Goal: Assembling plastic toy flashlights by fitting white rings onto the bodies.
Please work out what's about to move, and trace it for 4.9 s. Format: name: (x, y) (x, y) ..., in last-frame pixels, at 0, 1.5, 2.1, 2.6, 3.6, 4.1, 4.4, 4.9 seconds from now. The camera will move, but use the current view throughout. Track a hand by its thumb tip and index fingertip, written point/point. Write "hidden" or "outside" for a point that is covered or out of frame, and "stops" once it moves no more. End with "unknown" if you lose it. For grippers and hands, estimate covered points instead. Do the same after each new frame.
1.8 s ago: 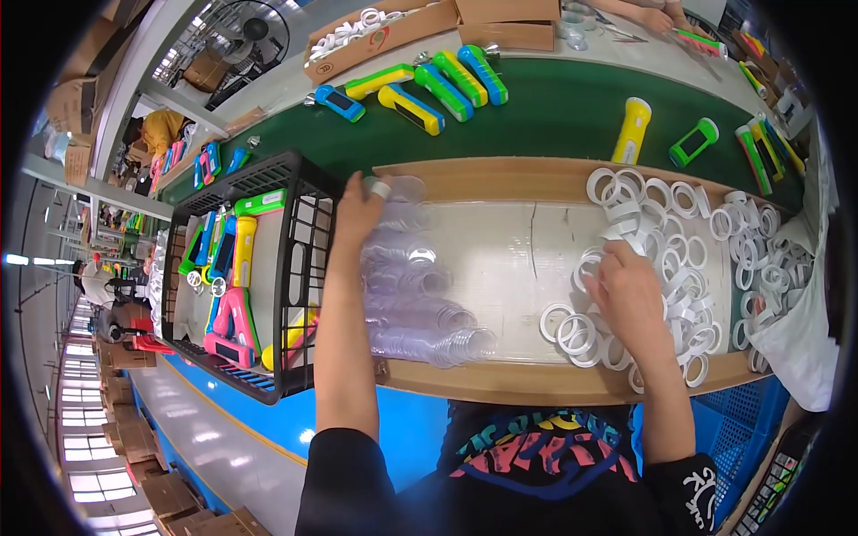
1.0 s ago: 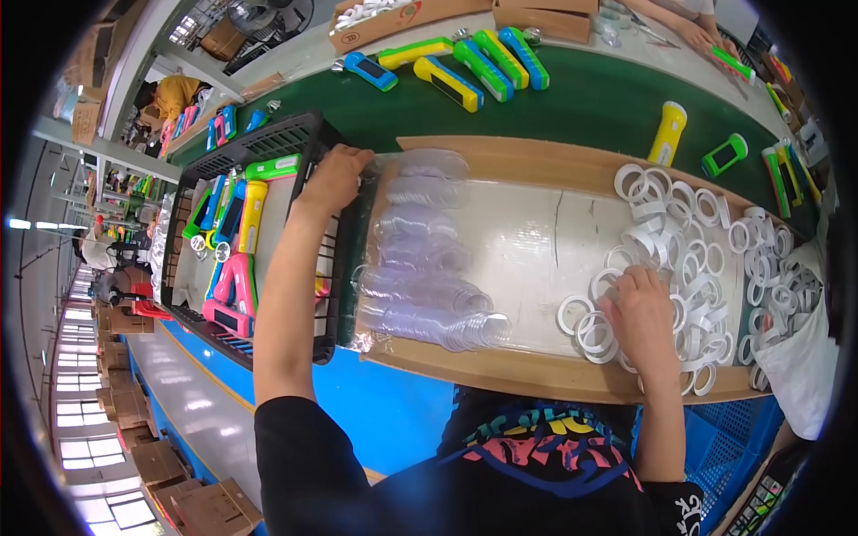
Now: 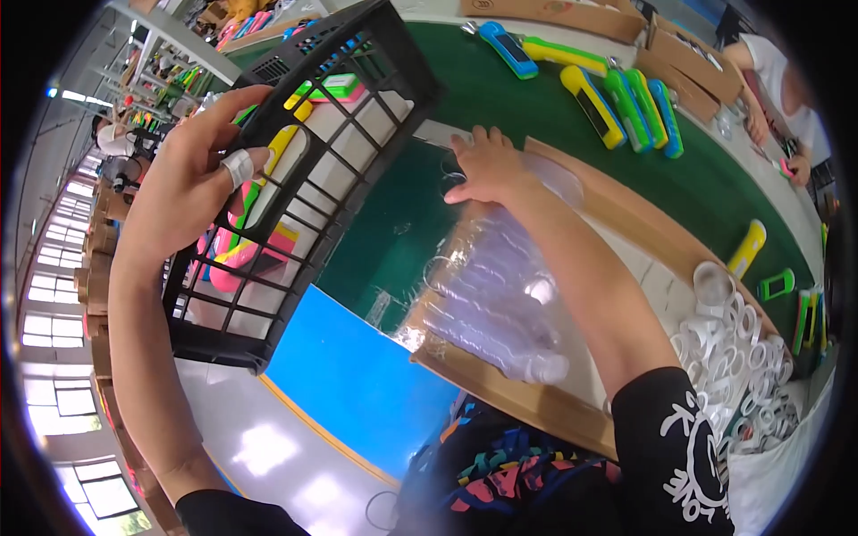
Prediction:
black plastic crate: (288, 188) (327, 185) stops
green and blue flashlight: (666, 118) (666, 118) (666, 118) (666, 118) (668, 138) (722, 292) (720, 356) (727, 406)
white plastic ring: hidden hidden (672, 356) (709, 327) (740, 329) (718, 324) (710, 321) (748, 386)
clear plastic lens: hidden hidden hidden (688, 294) (725, 327) (712, 321) (705, 317) hidden
left hand: (262, 152)/(272, 97) (512, 217)/(543, 193) (554, 211)/(571, 208) (681, 287)/(683, 273) (640, 169)/(650, 153) (656, 345)/(691, 321) (642, 386)/(685, 374) (637, 408)/(655, 337)
right hand: (454, 193)/(462, 140) (608, 238)/(615, 210) (630, 370)/(638, 360) (667, 342)/(700, 300) (739, 332)/(736, 301) (729, 316)/(719, 308) (724, 313)/(709, 296) (740, 392)/(746, 342)

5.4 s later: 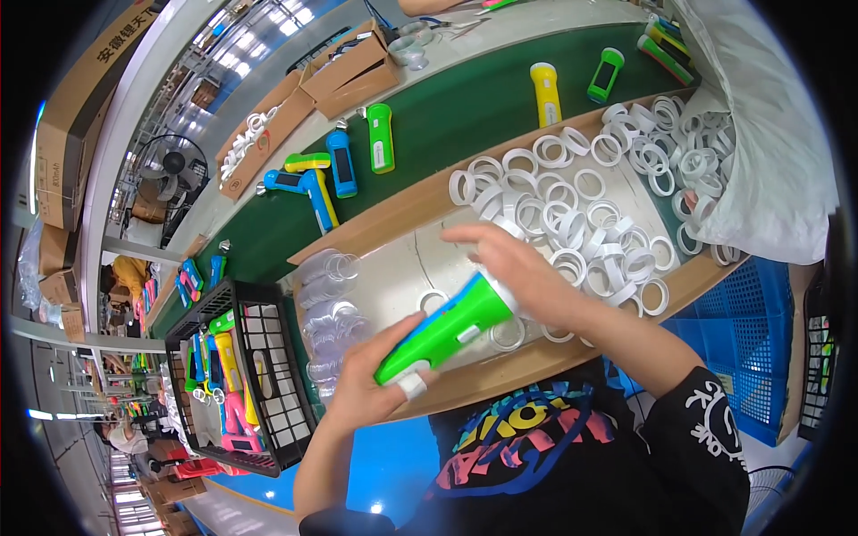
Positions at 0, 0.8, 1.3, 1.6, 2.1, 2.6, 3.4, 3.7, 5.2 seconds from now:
green and blue flashlight: (446, 328) (502, 329) (506, 330) (486, 326) (487, 320) (402, 139) (567, 88) stops
yellow and green flashlight: (381, 138) (381, 138) (381, 138) (381, 138) (381, 138) (381, 138) (381, 138) (381, 138) (385, 198)
white plastic ring: (500, 288) (504, 274) (521, 278) (494, 264) (492, 267) (528, 182) (570, 62) stops
white plastic ring: (433, 304) (433, 304) (433, 304) (433, 304) (433, 304) (433, 304) (436, 281) (450, 268) (491, 205)
left hand: (429, 376)/(421, 316) (517, 381)/(507, 345) (520, 376)/(497, 348) (475, 357)/(479, 328) (492, 363)/(493, 329) (394, 186)/(370, 159) (354, 278)/(359, 266) (350, 286)/(355, 277) (318, 254)/(331, 222)
right hand: (483, 243)/(450, 238) (515, 267)/(498, 256) (524, 286)/(525, 278) (523, 243)/(493, 248) (494, 240)/(479, 243) (442, 329)/(442, 298) (444, 277)/(437, 274) (465, 246)/(451, 259) (513, 194)/(487, 190)

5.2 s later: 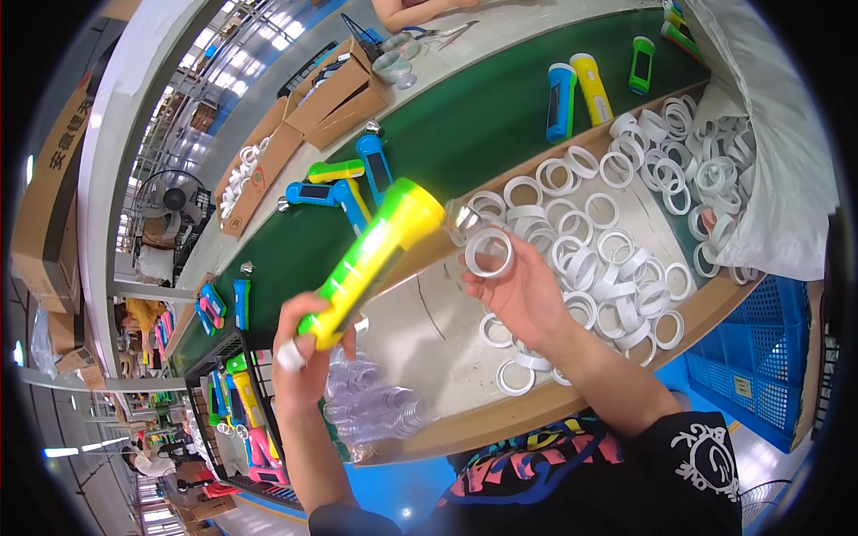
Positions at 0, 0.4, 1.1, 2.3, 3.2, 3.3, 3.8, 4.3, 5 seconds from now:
yellow and green flashlight: (373, 261) (391, 343) (420, 421) (439, 400) (472, 429) (478, 414) (475, 419) (477, 406) (405, 343)
white plastic ring: (488, 252) (481, 272) (462, 350) (471, 328) (499, 368) (507, 350) (497, 353) (500, 338) (417, 256)
clear plastic lens: (488, 252) (481, 272) hidden hidden hidden hidden hidden hidden hidden
left hand: (308, 342)/(318, 299) (337, 392)/(357, 346) (397, 434)/(412, 380) (427, 416)/(436, 379) (514, 438)/(487, 388) (506, 419)/(479, 374) (522, 441)/(517, 398) (510, 411)/(484, 375) (381, 347)/(427, 334)
right hand: (511, 237)/(483, 233) (498, 246)/(467, 238) (479, 369)/(432, 323) (483, 308)/(445, 303) (519, 369)/(510, 350) (509, 354)/(506, 333) (501, 349)/(489, 333) (493, 340)/(491, 325) (484, 331)/(480, 291)

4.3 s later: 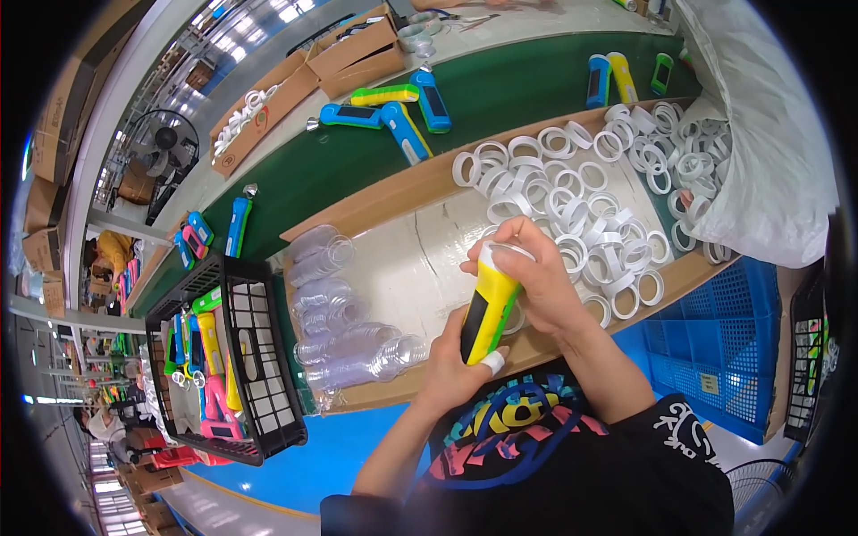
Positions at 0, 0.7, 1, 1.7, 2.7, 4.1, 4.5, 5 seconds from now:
yellow and green flashlight: (491, 306) (417, 244) (469, 270) (471, 302) (372, 150) stops
green and blue flashlight: (430, 100) (430, 100) (430, 100) (430, 100) (430, 100) (419, 79) (457, 182) (474, 219)
white plastic ring: (505, 256) (422, 189) (487, 235) (492, 254) (340, 143) stops
white plastic ring: hidden hidden hidden hidden (465, 249) (506, 188) (498, 189) (491, 201)
left hand: (502, 350)/(477, 311) (378, 266)/(427, 258) (493, 335)/(474, 291) (488, 340)/(468, 305) (350, 271)/(352, 263) (399, 138)/(405, 118) (396, 307)/(416, 266) (398, 322)/(452, 270)
right hand: (503, 250)/(498, 242) (492, 244)/(488, 213) (494, 228)/(472, 212) (483, 259)/(492, 250) (460, 269)/(474, 256) (536, 176)/(512, 176) (530, 173)/(494, 171) (508, 192)/(481, 174)

